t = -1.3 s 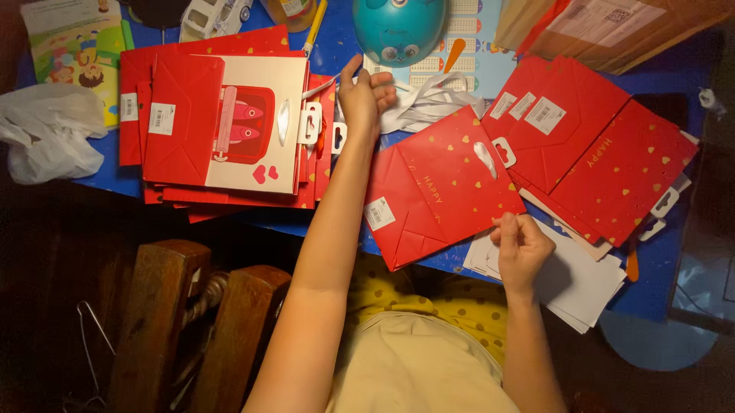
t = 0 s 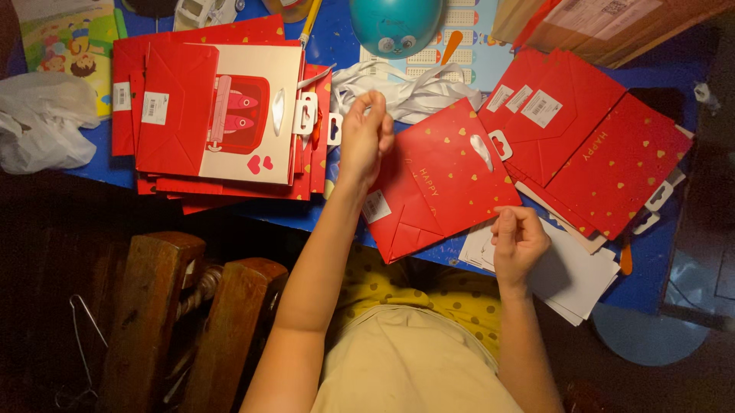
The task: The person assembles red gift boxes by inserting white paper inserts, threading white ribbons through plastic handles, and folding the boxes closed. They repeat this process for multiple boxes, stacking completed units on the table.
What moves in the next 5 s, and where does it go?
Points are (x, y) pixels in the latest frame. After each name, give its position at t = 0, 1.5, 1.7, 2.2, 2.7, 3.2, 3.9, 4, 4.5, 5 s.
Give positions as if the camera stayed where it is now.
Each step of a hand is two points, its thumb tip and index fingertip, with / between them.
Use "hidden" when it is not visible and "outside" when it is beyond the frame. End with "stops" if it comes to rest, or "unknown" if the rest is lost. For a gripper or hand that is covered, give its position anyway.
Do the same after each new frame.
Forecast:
red gift bag with gold hearts: (439, 180) (389, 172) (389, 172) (396, 175) (405, 189) (399, 186) (143, 158) stops
red gift bag with gold hearts: (594, 143) (594, 143) (594, 143) (594, 143) (594, 143) (594, 143) (594, 143) (594, 143) (594, 143) (539, 184)
left hand: (380, 99)/(384, 101) (373, 200)/(359, 174) (373, 200)/(367, 174) (398, 208)/(384, 172) (415, 229)/(392, 185) (378, 276)/(362, 252) (288, 266)/(271, 244) (317, 277)/(304, 253) (481, 282)/(496, 261) (586, 290)/(614, 233)
right hand: (504, 207)/(495, 214) (398, 186)/(385, 178) (398, 186)/(385, 176) (406, 193)/(400, 169) (470, 207)/(488, 188) (487, 227)/(485, 223) (294, 236)/(284, 211) (333, 250)/(323, 234) (504, 296)/(514, 278) (571, 322)/(620, 312)

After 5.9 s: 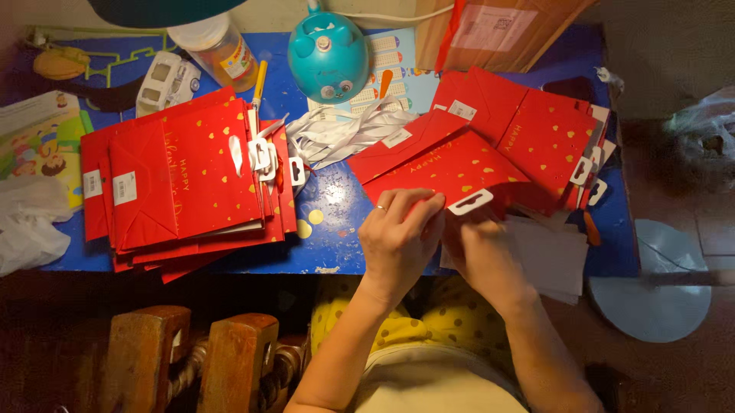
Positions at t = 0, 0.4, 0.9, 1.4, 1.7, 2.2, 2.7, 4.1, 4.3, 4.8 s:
red gift bag with gold hearts: (450, 174) (369, 181) (364, 222) (377, 241) (376, 235) (387, 275) (391, 279) (441, 245) (420, 246) (390, 233)
white paper insert: (540, 255) (540, 255) (540, 255) (506, 250) (502, 245) (498, 241) (494, 241) hidden hidden hidden
left hand: (438, 211)/(440, 200) (362, 233)/(356, 219) (305, 232)/(301, 217) (288, 234)/(285, 233) (317, 235)/(319, 210) (312, 281)/(333, 246) (319, 284)/(340, 252) (340, 287)/(362, 237) (311, 267)/(328, 216) (282, 261)/(294, 212)
right hand: (455, 245)/(462, 240) (390, 206)/(387, 193) (413, 313)/(385, 296) (484, 224)/(486, 209) (492, 275)/(506, 221) (492, 269)/(495, 222) (484, 259)/(489, 222) (425, 245)/(415, 221) (392, 235)/(382, 213) (387, 226)/(376, 205)

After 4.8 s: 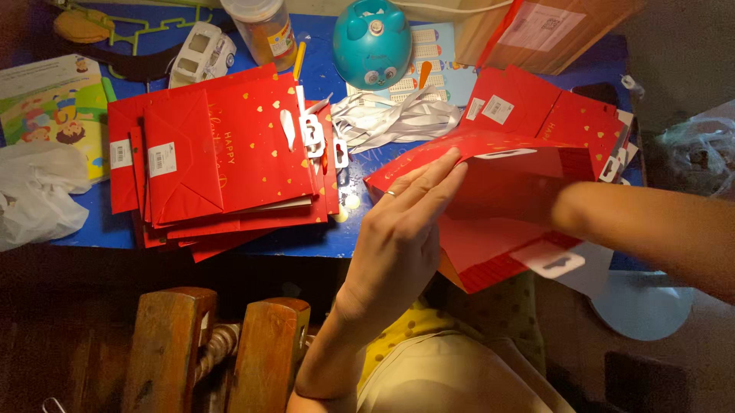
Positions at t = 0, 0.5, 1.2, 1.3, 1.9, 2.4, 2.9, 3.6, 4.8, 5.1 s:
red gift bag with gold hearts: (482, 206) (483, 200) (480, 155) (480, 152) (470, 155) (555, 198) (530, 208) (442, 214) (428, 204) (430, 207)
white ribbon: hidden hidden hidden hidden hidden hidden hidden hidden (451, 109) (535, 139)
left hand: (422, 216)/(460, 162) (415, 229)/(456, 178) (486, 216)/(409, 128) (474, 193)/(385, 128) (435, 202)/(448, 178) (557, 282)/(545, 221) (546, 230)/(515, 181) (477, 213)/(438, 174) (494, 208)/(479, 173) (496, 213)/(483, 177)
right hand: (463, 204)/(448, 183) (460, 201)/(440, 181) (544, 177)/(618, 80) (544, 160)/(618, 73) (507, 194)/(521, 153) (667, 227)/(611, 181) (609, 215)/(600, 184) (502, 206)/(518, 173) (470, 112)/(477, 110) (560, 127)/(564, 121)

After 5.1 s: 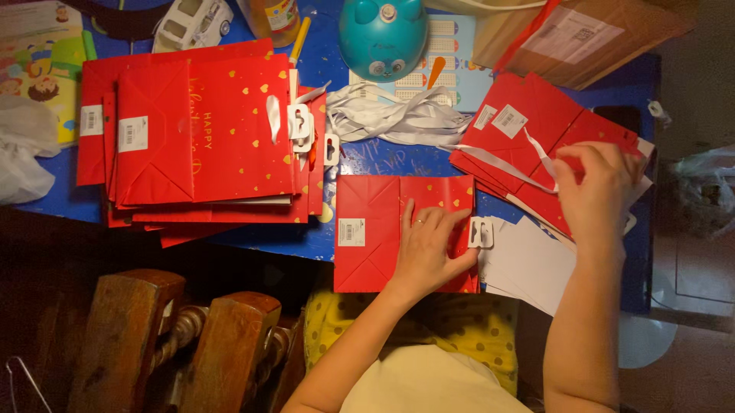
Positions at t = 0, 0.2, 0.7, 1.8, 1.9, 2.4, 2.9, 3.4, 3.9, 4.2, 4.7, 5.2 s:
white ribbon: (528, 174) (514, 169) (568, 181) (554, 224) (556, 226) (555, 229) (466, 258) (421, 248) (428, 224) (420, 224) (414, 244) (424, 261)
left hand: (473, 251)/(465, 211) (468, 252)/(457, 227) (454, 249)/(447, 231) (453, 268)/(453, 251) (454, 271)/(451, 251) (458, 263)/(455, 256) (407, 225)/(406, 227) (404, 191)/(403, 196) (382, 164)/(387, 159) (377, 169)/(384, 161) (412, 185)/(417, 185) (448, 224)/(450, 218)
right hand: (557, 167)/(562, 161) (486, 159)/(490, 154) (495, 194)/(497, 190) (471, 267)/(475, 264) (471, 267)/(473, 263) (474, 261)/(480, 259) (470, 258)/(490, 222) (470, 258)/(485, 228) (470, 255)/(483, 230) (452, 252)/(481, 228) (442, 265)/(480, 224) (464, 237)/(467, 221)

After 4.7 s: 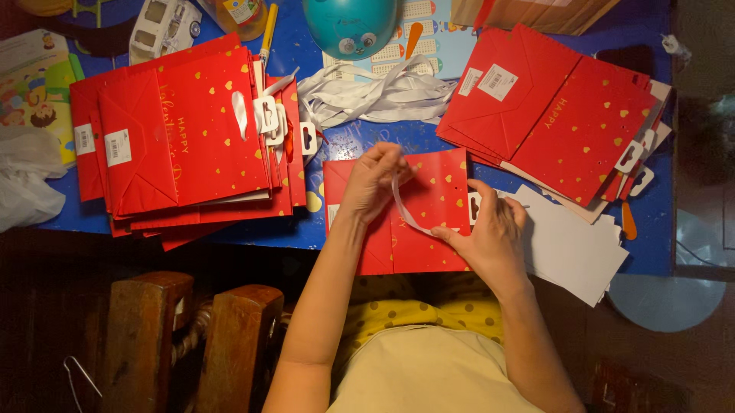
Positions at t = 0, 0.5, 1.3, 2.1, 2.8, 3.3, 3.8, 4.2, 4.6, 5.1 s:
red gift bag with gold hearts: (399, 212) (396, 210) (397, 208) (396, 211) (394, 210) (391, 210) (425, 125) (465, 134) (413, 131) (420, 206)
white ribbon: (404, 213) (416, 228) (419, 206) (480, 175) (478, 193) (448, 210) hidden hidden hidden hidden
left hand: (396, 153)/(401, 152) (439, 189)/(441, 183) (429, 167)/(432, 163) (445, 186)/(468, 156) (443, 190)/(447, 181) (432, 195)/(437, 186) (460, 213)/(457, 206) (462, 225)/(466, 209) (400, 187)/(393, 170) (443, 310)/(438, 310)
right hand: (436, 232)/(471, 185) (456, 200)/(460, 183) (468, 188)/(471, 183) (553, 176)/(543, 168) (551, 179)/(534, 182) (455, 218)/(454, 206) (464, 226)/(450, 210) (458, 235)/(447, 212) (504, 260)/(481, 246) (500, 220)/(481, 198)

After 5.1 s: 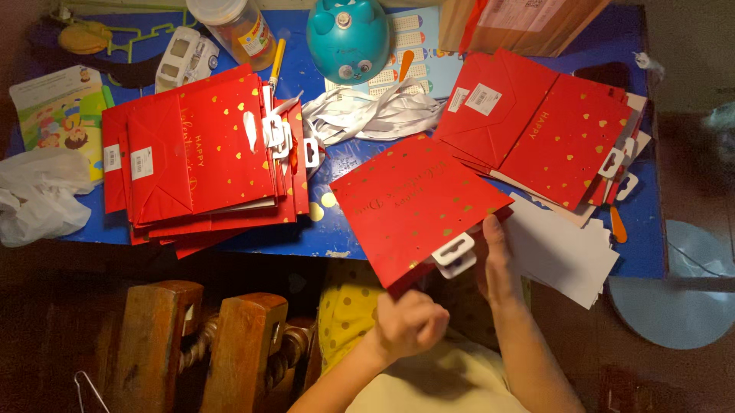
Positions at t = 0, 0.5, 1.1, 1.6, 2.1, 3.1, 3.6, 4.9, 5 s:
red gift bag with gold hearts: (418, 209) (414, 198) (403, 200) (396, 199) (393, 196) (399, 196) (395, 196) stops
white ribbon: hidden hidden hidden (386, 118) (384, 147) (481, 184) (579, 210) (526, 253) (526, 256)
left hand: (442, 308)/(436, 306) (445, 266)/(442, 238) (425, 234)/(424, 231) (422, 227)/(420, 229) (424, 227)/(414, 199) (425, 231)/(407, 182) (421, 223)/(424, 212) (421, 232)/(422, 231) (417, 230)/(418, 230)
right hand: (493, 220)/(476, 202) (489, 217)/(482, 202) (534, 219)/(536, 206) (427, 131)/(427, 125) (417, 163)/(419, 156) (589, 227)/(590, 213) (582, 206)/(576, 192) (432, 234)/(451, 224) (432, 230)/(453, 218)

